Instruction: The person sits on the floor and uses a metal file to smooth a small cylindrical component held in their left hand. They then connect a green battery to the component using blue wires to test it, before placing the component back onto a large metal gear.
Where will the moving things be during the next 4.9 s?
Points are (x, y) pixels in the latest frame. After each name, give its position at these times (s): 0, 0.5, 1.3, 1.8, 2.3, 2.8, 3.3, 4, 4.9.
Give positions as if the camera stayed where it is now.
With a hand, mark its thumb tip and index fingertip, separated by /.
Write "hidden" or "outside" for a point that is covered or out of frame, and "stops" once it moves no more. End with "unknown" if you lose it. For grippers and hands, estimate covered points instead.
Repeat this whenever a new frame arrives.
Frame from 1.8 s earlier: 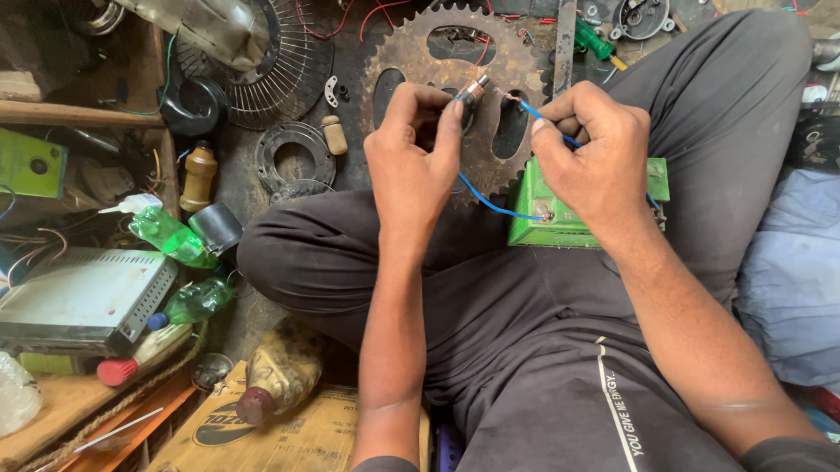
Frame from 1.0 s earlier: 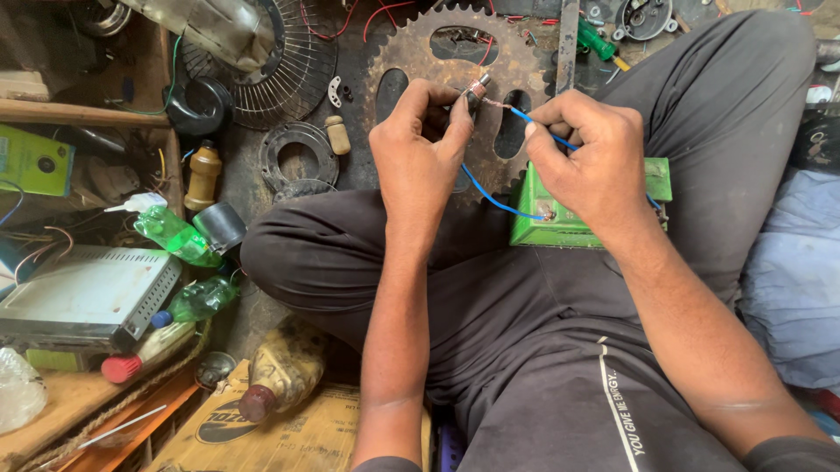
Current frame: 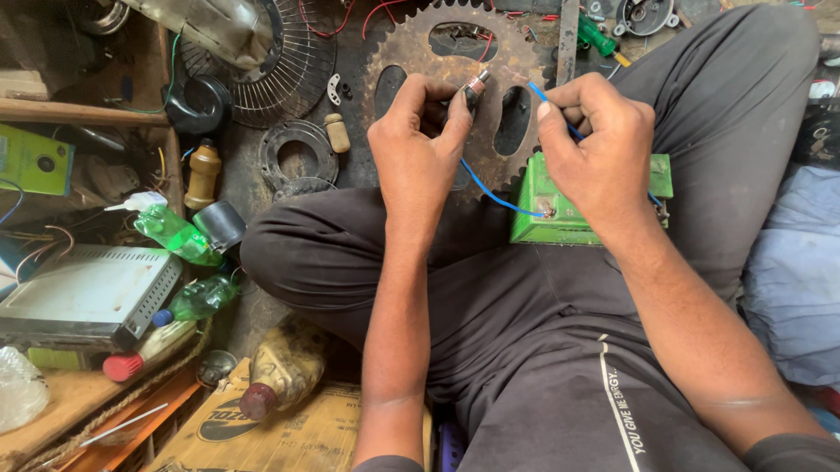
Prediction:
small cylindrical motor armature: (470, 93) (468, 94) (467, 94) (468, 94) (455, 95) (449, 98) (453, 83) (441, 75) (483, 137)
green battery: (589, 201) (589, 201) (589, 201) (589, 201) (577, 194) (620, 179) outside outside outside
blue wire with bare copper tip: (545, 101) (528, 114) (528, 112) (525, 117) (590, 87) (745, 54) outside outside outside
left hand: (462, 93)/(450, 97) (462, 90)/(447, 99) (462, 90)/(447, 99) (462, 93)/(448, 99) (442, 103)/(426, 94) (372, 86)/(366, 87) (468, 122)/(427, 65) (458, 105)/(422, 66) (479, 159)/(472, 112)
right hand: (545, 101)/(551, 106) (532, 116)/(539, 115) (530, 113)/(537, 112) (532, 118)/(539, 116) (550, 182)/(603, 138) (628, 208)/(697, 123) outside outside (736, 132)/(734, 109)

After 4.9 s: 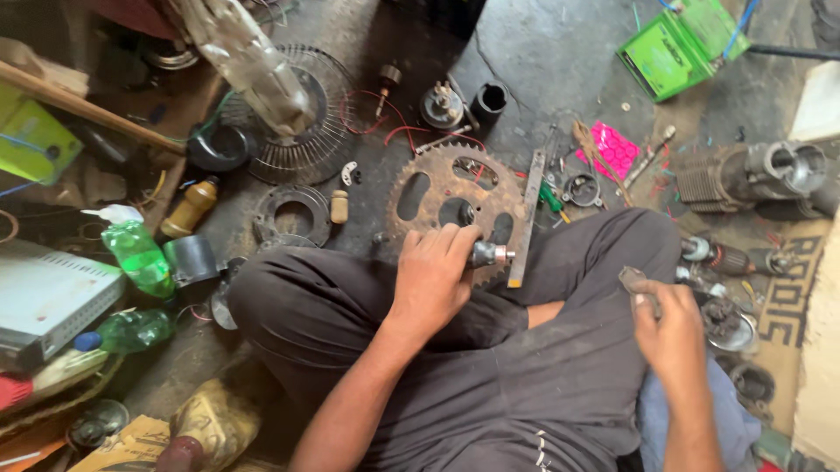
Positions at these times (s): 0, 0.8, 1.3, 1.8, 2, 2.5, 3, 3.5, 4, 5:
small cylindrical motor armature: (480, 253) (499, 302) (499, 302) (498, 301) (500, 302) (501, 305) (502, 310) (510, 318) (509, 319) (514, 328)
brown sandpaper piece: (638, 283) (550, 325) (529, 318) (535, 316) (539, 316) (531, 324) (530, 321) (536, 329) (542, 340) (540, 345)
left hand: (471, 269)/(477, 233) (486, 296)/(491, 280) (487, 286)/(491, 276) (489, 287)/(489, 278) (489, 287)/(491, 276) (491, 297)/(494, 281) (494, 296)/(495, 285) (506, 297)/(498, 294) (506, 296)/(501, 292) (512, 301)/(501, 307)
right hand: (642, 296)/(641, 280) (539, 319)/(542, 313) (529, 315)/(521, 310) (516, 314)/(521, 299) (520, 316)/(532, 292) (514, 329)/(519, 324) (520, 328)/(529, 327) (534, 324)/(552, 327) (533, 341)/(540, 337) (535, 353)/(544, 359)

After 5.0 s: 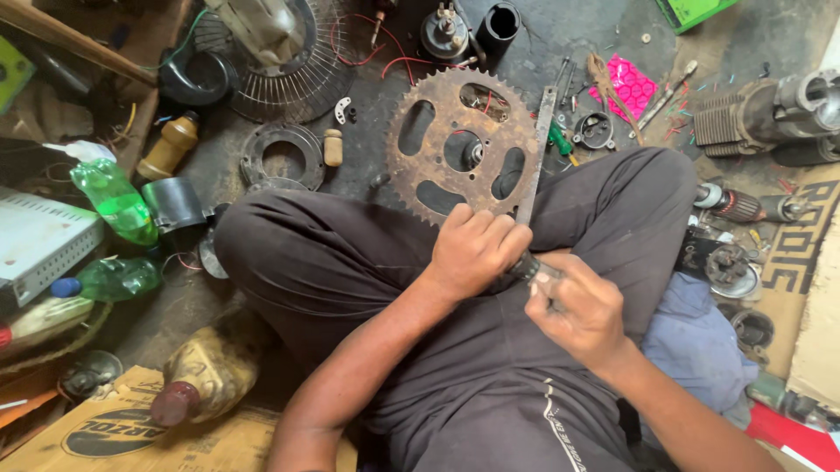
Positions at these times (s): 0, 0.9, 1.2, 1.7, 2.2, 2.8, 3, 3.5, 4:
small cylindrical motor armature: (524, 265) (518, 200) (519, 222) (551, 232) (551, 244) (551, 74) (551, 38) (556, 61) (556, 61)
brown sandpaper piece: (549, 283) (562, 234) (540, 242) (575, 250) (568, 265) (702, 193) (697, 187) (649, 136) (408, 133)
long flat metal file: (537, 157) (537, 157) (537, 157) (537, 157) (537, 157) (537, 157) (537, 157) (537, 157) (570, 141)
left hand: (520, 240)/(508, 245) (462, 163)/(455, 117) (489, 133)/(478, 183) (507, 143)/(490, 189) (534, 166)/(505, 208) (651, 7)/outside (595, 58)/(612, 32) (665, 153)/(654, 120) (395, 136)/(394, 132)
right hand: (543, 292)/(553, 297) (543, 233)/(565, 232) (562, 210)/(559, 225) (571, 224)/(568, 220) (564, 241)/(555, 235) (743, 187)/(704, 182) (722, 182)/(713, 178) (640, 135)/(644, 126) (560, 153)/(586, 109)

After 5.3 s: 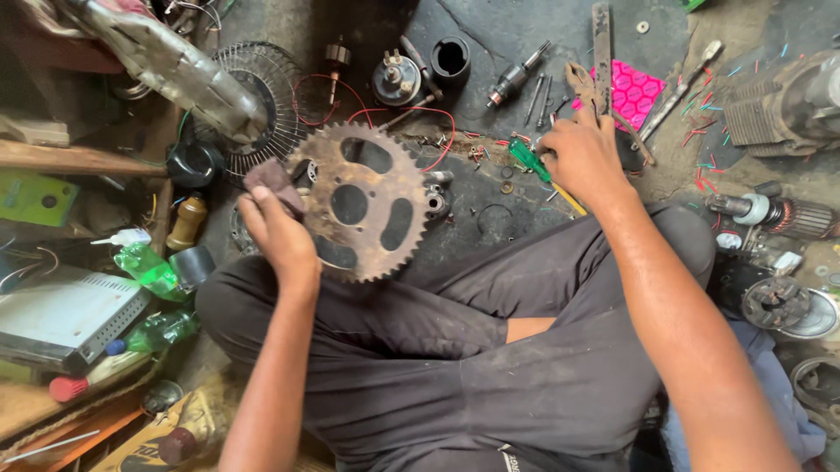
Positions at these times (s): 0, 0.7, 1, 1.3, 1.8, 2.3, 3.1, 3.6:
brown sandpaper piece: (273, 185) (391, 231) (382, 241) (388, 249) (390, 250) (365, 248) (382, 225) (384, 209)
large rusty sprocket: (349, 203) (416, 228) (414, 229) (411, 231) (416, 232) (390, 231) (400, 213) (402, 194)
long flat metal file: (602, 72) (604, 95) stops
left hand: (256, 190)/(273, 189) (381, 248)/(373, 242) (381, 243)/(359, 225) (373, 246)/(356, 225) (369, 248)/(350, 224) (323, 223)/(329, 214) (323, 205)/(331, 199) (333, 198)/(338, 197)
right hand: (542, 157)/(541, 151) (515, 131)/(516, 122) (682, 125)/(702, 120) (683, 129)/(676, 111) (623, 142)/(617, 136) (606, 152)/(598, 150) (661, 175)/(660, 162) outside

